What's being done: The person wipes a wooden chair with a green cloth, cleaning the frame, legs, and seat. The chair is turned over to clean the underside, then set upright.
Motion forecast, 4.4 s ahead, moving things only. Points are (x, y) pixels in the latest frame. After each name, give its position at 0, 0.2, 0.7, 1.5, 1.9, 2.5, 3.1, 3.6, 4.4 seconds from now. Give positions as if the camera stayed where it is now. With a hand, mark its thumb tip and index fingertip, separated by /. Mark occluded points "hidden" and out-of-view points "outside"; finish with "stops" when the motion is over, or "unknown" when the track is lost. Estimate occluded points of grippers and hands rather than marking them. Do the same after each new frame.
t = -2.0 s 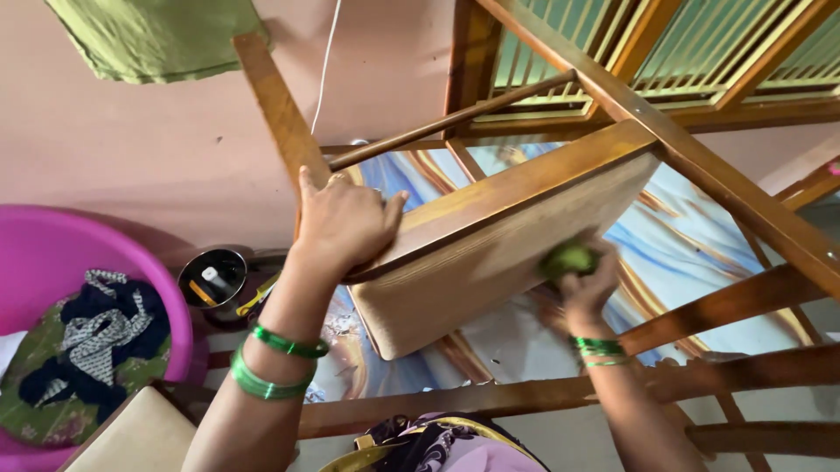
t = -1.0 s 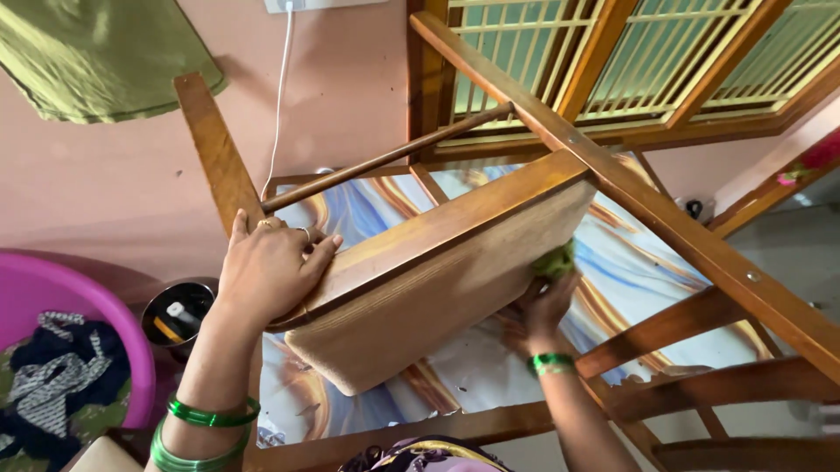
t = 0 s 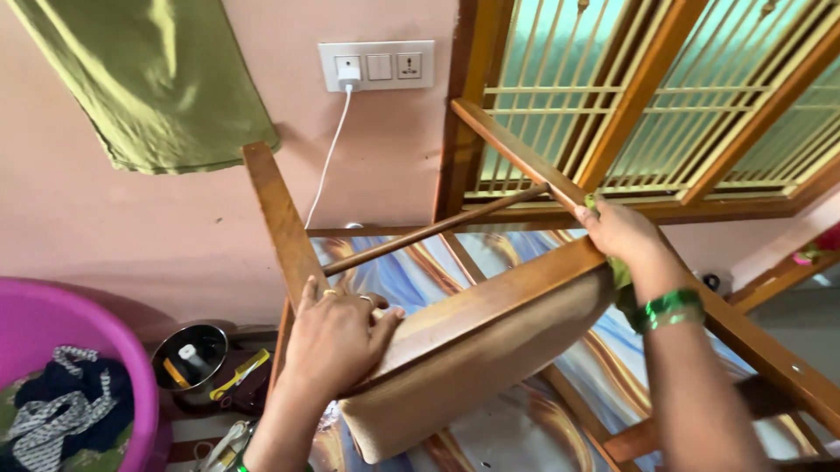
green cleaning cloth: (619, 273) (626, 273) (620, 242) (574, 226) (607, 231) (556, 196) (488, 144) (480, 129) (518, 148)
wooden chair with beige seat: (492, 347) (496, 343) (491, 341) (509, 349) (508, 348) (522, 326) (474, 271) (472, 247) (525, 301)
left hand: (398, 310)/(381, 307) (401, 312)/(382, 306) (399, 312)/(381, 300) (406, 318)/(385, 310) (405, 320)/(389, 312) (407, 322)/(390, 308) (383, 335)/(385, 316) (406, 322)/(387, 293) (419, 300)/(390, 280)
right hand: (581, 206)/(597, 199) (571, 185)/(586, 198) (551, 192)/(563, 167) (554, 147)/(583, 151) (589, 239)/(592, 201) (541, 196)/(563, 183) (483, 134)/(488, 127) (476, 115)/(478, 109) (496, 136)/(483, 101)

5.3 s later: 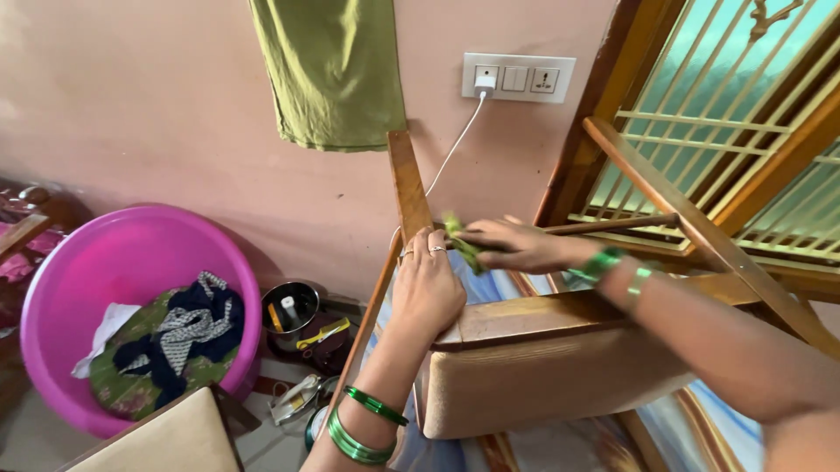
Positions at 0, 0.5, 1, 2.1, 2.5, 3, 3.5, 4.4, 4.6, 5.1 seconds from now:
green cleaning cloth: (461, 241) (505, 241) (579, 228) (584, 147) (579, 141) (633, 193) (690, 274) (700, 312) (508, 335) (756, 324)
wooden chair with beige seat: (577, 354) (574, 357) (574, 365) (562, 258) (575, 295) (599, 348) (572, 364) (574, 362) (590, 368) (569, 368)
left hand: (444, 265)/(436, 232) (448, 271)/(432, 223) (449, 271)/(435, 220) (478, 263)/(450, 231) (484, 259)/(451, 233) (478, 250)/(446, 217) (480, 241)/(455, 216) (479, 251)/(473, 241) (476, 252)/(469, 242) (472, 253)/(469, 245)
right hand: (484, 265)/(464, 238) (514, 248)/(507, 248) (606, 243)/(585, 235) (582, 167)/(589, 154) (595, 152)/(590, 143) (615, 196)/(623, 187) (700, 261)/(714, 240) (676, 335)/(693, 312) (499, 350)/(515, 338) (724, 327)/(749, 320)

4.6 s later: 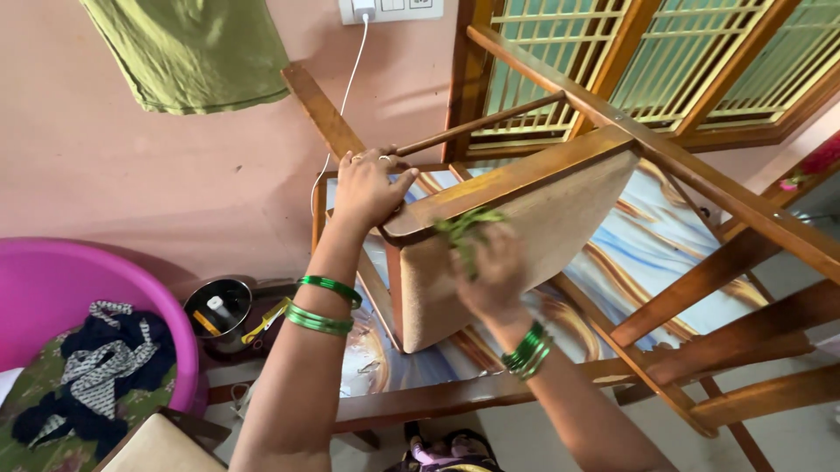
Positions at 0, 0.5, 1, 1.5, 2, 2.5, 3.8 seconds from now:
green cleaning cloth: (463, 232) (633, 163) (450, 252) (549, 259) (471, 317) (553, 205) (616, 206)
wooden chair with beige seat: (532, 236) (516, 242) (521, 219) (521, 223) (517, 218) (515, 231) (523, 224)
right hand: (460, 247)/(470, 231) (613, 174)/(628, 163) (438, 289)/(442, 258) (538, 267)/(549, 252) (478, 327)/(471, 315) (554, 226)/(572, 214) (622, 216)/(631, 198)

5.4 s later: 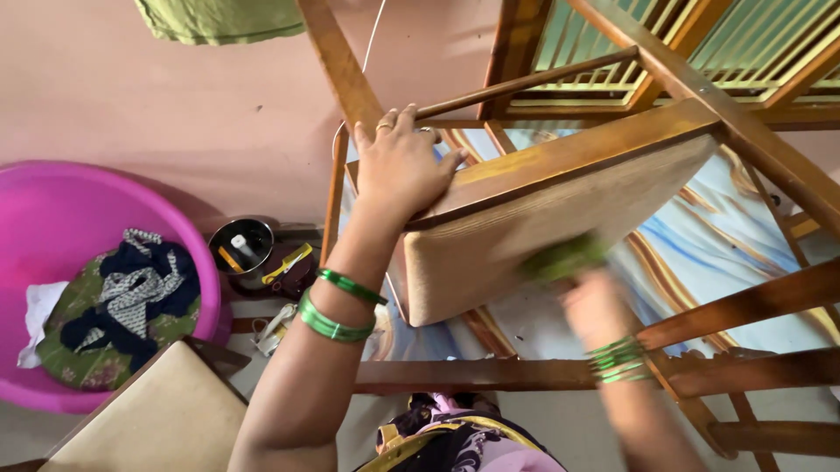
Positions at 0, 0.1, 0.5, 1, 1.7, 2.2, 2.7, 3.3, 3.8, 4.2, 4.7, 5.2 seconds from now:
green cleaning cloth: (564, 258) (657, 217) (456, 273) (664, 251) (670, 147) (670, 132) (529, 197) (620, 158) (591, 189) (668, 163) (629, 181) (623, 180)
wooden chair with beige seat: (558, 216) (556, 222) (553, 217) (558, 225) (556, 237) (551, 228) (599, 217) (559, 230) (554, 224) (560, 234) (566, 231) (558, 232)
left hand: (462, 152)/(434, 141) (463, 152)/(435, 141) (459, 152)/(430, 142) (463, 160)/(434, 149) (463, 165)/(434, 148) (466, 165)/(436, 141) (448, 129)/(426, 154) (459, 147)/(441, 152) (460, 153)/(440, 154) (462, 161)/(439, 155) stops
right hand: (578, 297)/(579, 263) (645, 242)/(671, 213) (446, 295)/(444, 277) (629, 246)/(652, 235) (644, 173)/(674, 139) (664, 146)/(673, 133) (459, 230)/(461, 201) (597, 175)/(600, 149) (564, 224)/(566, 211) (640, 194)/(650, 174) (629, 190)/(638, 168) (634, 181)/(642, 175)

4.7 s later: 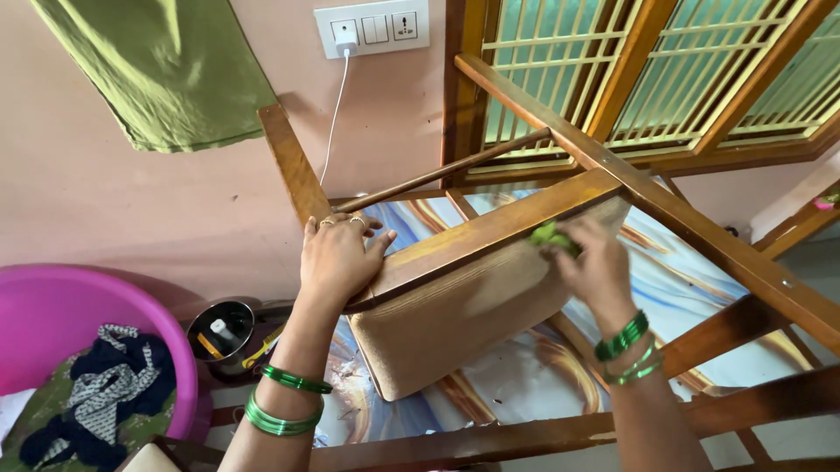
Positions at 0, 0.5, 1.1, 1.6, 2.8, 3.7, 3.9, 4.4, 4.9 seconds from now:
green cleaning cloth: (553, 237) (548, 236) (542, 239) (461, 278) (409, 246) (487, 210) (596, 173) outside (746, 261)
wooden chair with beige seat: (499, 288) (493, 290) (495, 286) (520, 275) (517, 282) (504, 300) (492, 299) (510, 295) (503, 278)
left hand: (392, 233)/(376, 229) (394, 236)/(376, 229) (393, 238)/(375, 230) (393, 241)/(374, 231) (388, 240)/(384, 235) (385, 245)/(382, 239) (386, 246)/(382, 239) (385, 252)/(376, 242) (385, 237)/(372, 230)
right hand: (554, 245)/(558, 225) (558, 236)/(563, 231) (552, 236)/(555, 230) (476, 282)/(482, 275) (423, 279)/(424, 268) (488, 230)/(485, 221) (592, 189)/(588, 188) (821, 373)/outside (717, 287)/(766, 257)

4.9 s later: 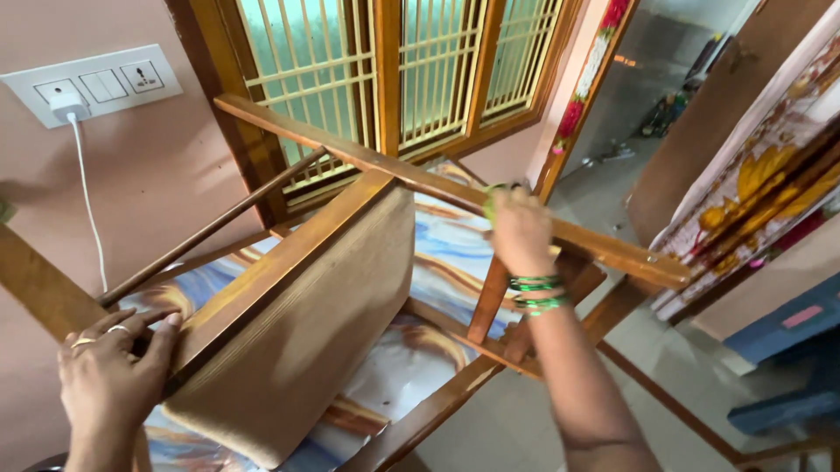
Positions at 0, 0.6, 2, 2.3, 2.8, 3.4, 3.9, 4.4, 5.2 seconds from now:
green cleaning cloth: (493, 203) (578, 320) (591, 300) (557, 322) (597, 292) (537, 372) (567, 302) (523, 372) (496, 345)
wooden chair with beige seat: (328, 302) (325, 304) (307, 292) (307, 292) (332, 288) (326, 300) (320, 284) stops
left hand: (173, 320)/(158, 319) (176, 306)/(157, 310) (197, 264)/(172, 303) (197, 264)/(168, 291) (237, 255)/(211, 277) (322, 222)/(275, 224) (317, 212)/(268, 219) stops
right hand: (487, 230)/(502, 195) (580, 294)/(617, 294) (582, 273)/(603, 255) (549, 308)/(569, 297) (585, 274)/(622, 249) (528, 344)/(547, 330) (567, 278)/(613, 270) (518, 357)/(538, 354) (489, 314)/(502, 301)

